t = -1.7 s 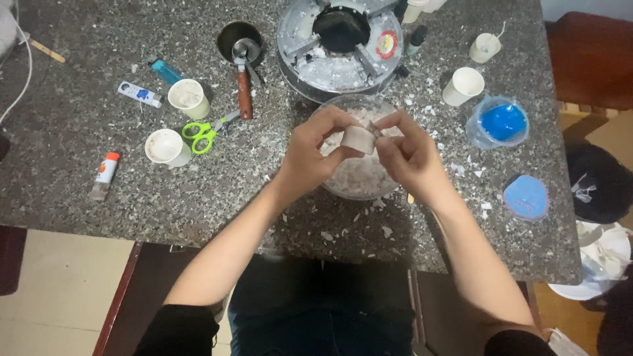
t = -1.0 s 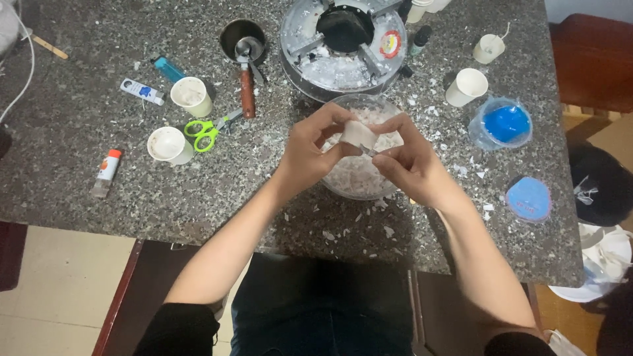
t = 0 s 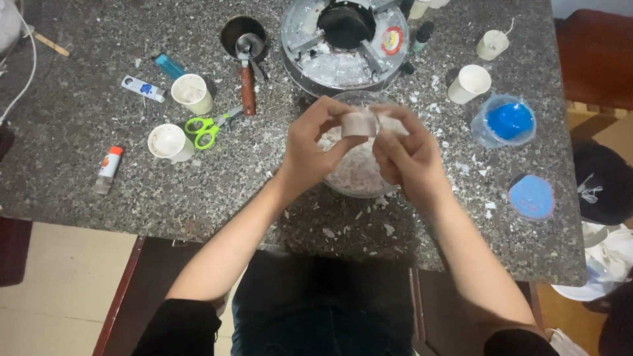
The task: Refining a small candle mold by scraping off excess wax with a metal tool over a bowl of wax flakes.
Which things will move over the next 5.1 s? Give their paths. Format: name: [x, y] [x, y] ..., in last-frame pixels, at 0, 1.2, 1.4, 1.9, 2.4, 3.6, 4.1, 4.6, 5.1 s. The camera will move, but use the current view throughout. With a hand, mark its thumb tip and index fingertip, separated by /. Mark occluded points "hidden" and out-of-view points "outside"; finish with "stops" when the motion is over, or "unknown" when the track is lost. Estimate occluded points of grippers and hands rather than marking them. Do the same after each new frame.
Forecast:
small metal blade: [379, 129] [374, 133] [374, 130] [372, 131] [380, 125] [376, 133] [370, 142] [374, 143] [375, 136]
left hand: [371, 135]/[358, 113] [365, 139]/[359, 111] [367, 142]/[360, 113] [368, 142]/[367, 115] [376, 148]/[363, 120] [370, 144]/[360, 116] [371, 141]/[362, 114] [371, 143]/[362, 115] [372, 149]/[369, 125]
right hand: [384, 134]/[374, 111] [381, 141]/[377, 126] [385, 136]/[378, 125] [379, 138]/[371, 123] [387, 133]/[380, 122] [384, 142]/[378, 127] [382, 151]/[374, 123] [382, 152]/[370, 119] [384, 147]/[379, 133]

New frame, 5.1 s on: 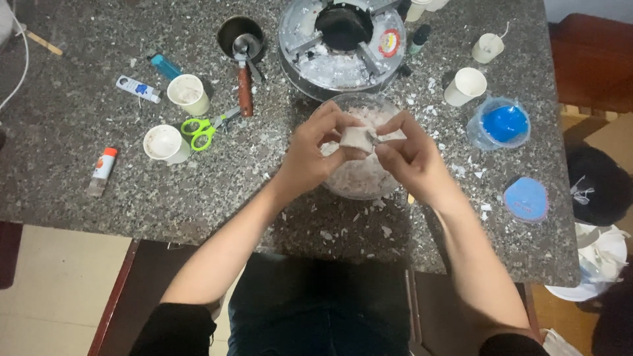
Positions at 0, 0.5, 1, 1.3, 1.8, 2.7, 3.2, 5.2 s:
small white wax candle: [357, 139] [359, 141] [349, 119] [347, 117] [353, 124] [355, 132] [358, 133] [372, 120]
small metal blade: [373, 138] [377, 129] [386, 100] [378, 115] [367, 136] [370, 135] [376, 121] hidden
left hand: [370, 151]/[367, 128] [373, 150]/[369, 129] [361, 131]/[351, 102] [352, 132]/[339, 108] [363, 137]/[353, 110] [366, 143]/[359, 116] [370, 140]/[361, 119] [116, 169]/[102, 167]
right hand: [382, 150]/[377, 135] [385, 138]/[377, 130] [388, 115]/[375, 117] [390, 102]/[367, 92] [375, 140]/[374, 98] [373, 141]/[371, 123] [379, 134]/[373, 119] [375, 137]/[386, 112]

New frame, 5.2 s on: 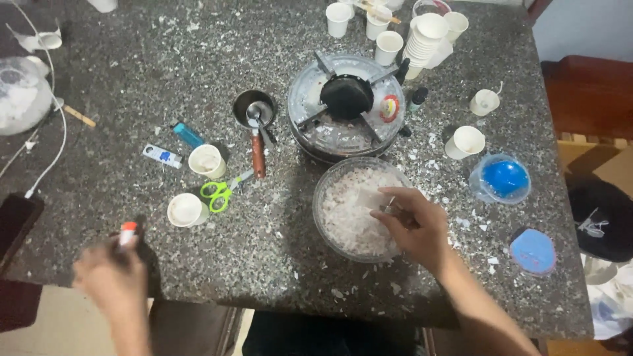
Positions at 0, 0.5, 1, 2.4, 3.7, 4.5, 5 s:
small white wax candle: [372, 200] [376, 194] [377, 202] [361, 202] [369, 212] [365, 210] [363, 213]
small metal blade: hidden hidden hidden [375, 215] [386, 204] [375, 223] [379, 207]
right hand: [375, 214]/[384, 193] [377, 209]/[383, 187] [380, 213]/[391, 204] [383, 223]/[374, 196] [392, 212]/[384, 201] [384, 229]/[378, 198] [387, 215]/[379, 202]

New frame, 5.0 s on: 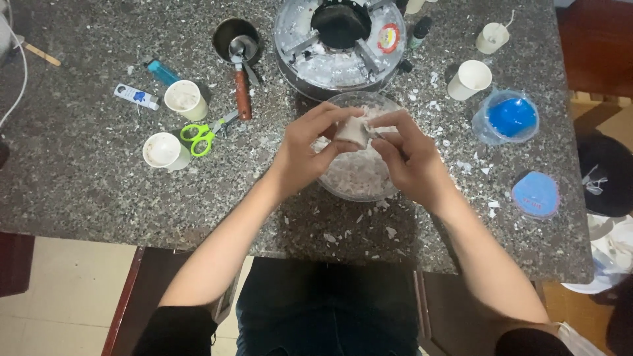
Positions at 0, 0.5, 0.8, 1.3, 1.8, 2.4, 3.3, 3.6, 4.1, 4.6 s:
small metal blade: [371, 133] [364, 146] [366, 143] [363, 145] [373, 139] [377, 131] [379, 132] [367, 151] [375, 136] [368, 142]
left hand: [362, 143]/[364, 111] [360, 143]/[351, 99] [363, 146]/[355, 113] [359, 139]/[351, 95] [364, 147]/[353, 107] [365, 147]/[353, 115] [366, 150]/[364, 122] [357, 143]/[357, 115] [366, 149]/[362, 123] [363, 150]/[359, 125]
right hand: [379, 142]/[370, 127] [371, 153]/[364, 120] [372, 150]/[367, 123] [369, 153]/[363, 118] [378, 144]/[366, 121] [385, 139]/[372, 118] [386, 138]/[380, 126] [375, 156]/[363, 125] [381, 143]/[367, 123] [381, 150]/[369, 130]

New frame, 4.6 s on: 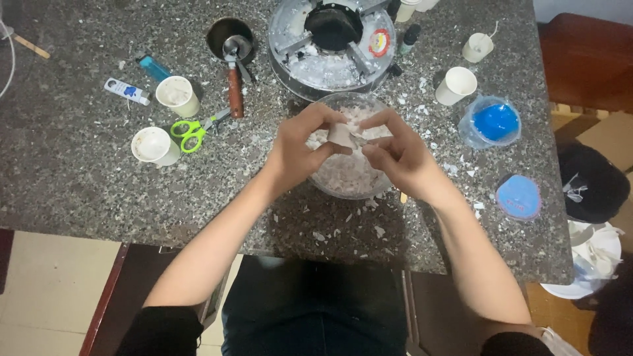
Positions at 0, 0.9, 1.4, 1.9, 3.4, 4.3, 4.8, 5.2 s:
small white wax candle: [340, 136] [337, 124] [338, 127] [339, 131] [339, 134] [337, 130] [335, 129] [338, 136]
small metal blade: [358, 140] [355, 138] [347, 149] [352, 151] [352, 156] [361, 128] [349, 147] [355, 142]
left hand: [353, 147]/[349, 122] [348, 138]/[337, 111] [346, 139]/[336, 116] [348, 144]/[337, 119] [349, 149]/[340, 122] [350, 147]/[335, 121] [350, 141]/[342, 116] [354, 147]/[345, 122]
right hand: [370, 148]/[359, 129] [361, 145]/[352, 114] [353, 156]/[347, 119] [359, 159]/[348, 125] [360, 163]/[344, 125] [369, 135]/[356, 119] [356, 151]/[346, 119] [362, 148]/[355, 127]

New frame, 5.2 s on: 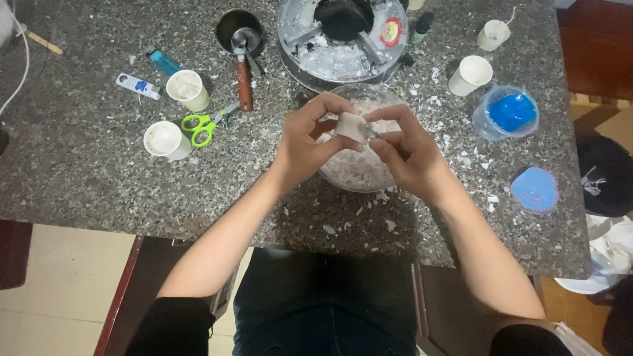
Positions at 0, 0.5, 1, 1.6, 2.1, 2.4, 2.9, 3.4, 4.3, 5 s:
small metal blade: [368, 134] [362, 142] [374, 128] [363, 140] [373, 127] [373, 130] [362, 138] [372, 121] [361, 148] [374, 130]
right hand: [375, 141]/[368, 118] [368, 148]/[357, 110] [381, 136]/[369, 117] [371, 146]/[363, 111] [385, 135]/[378, 120] [380, 140]/[373, 109] [374, 147]/[361, 113] [382, 129]/[376, 119] [372, 157]/[362, 121] [383, 137]/[372, 110]

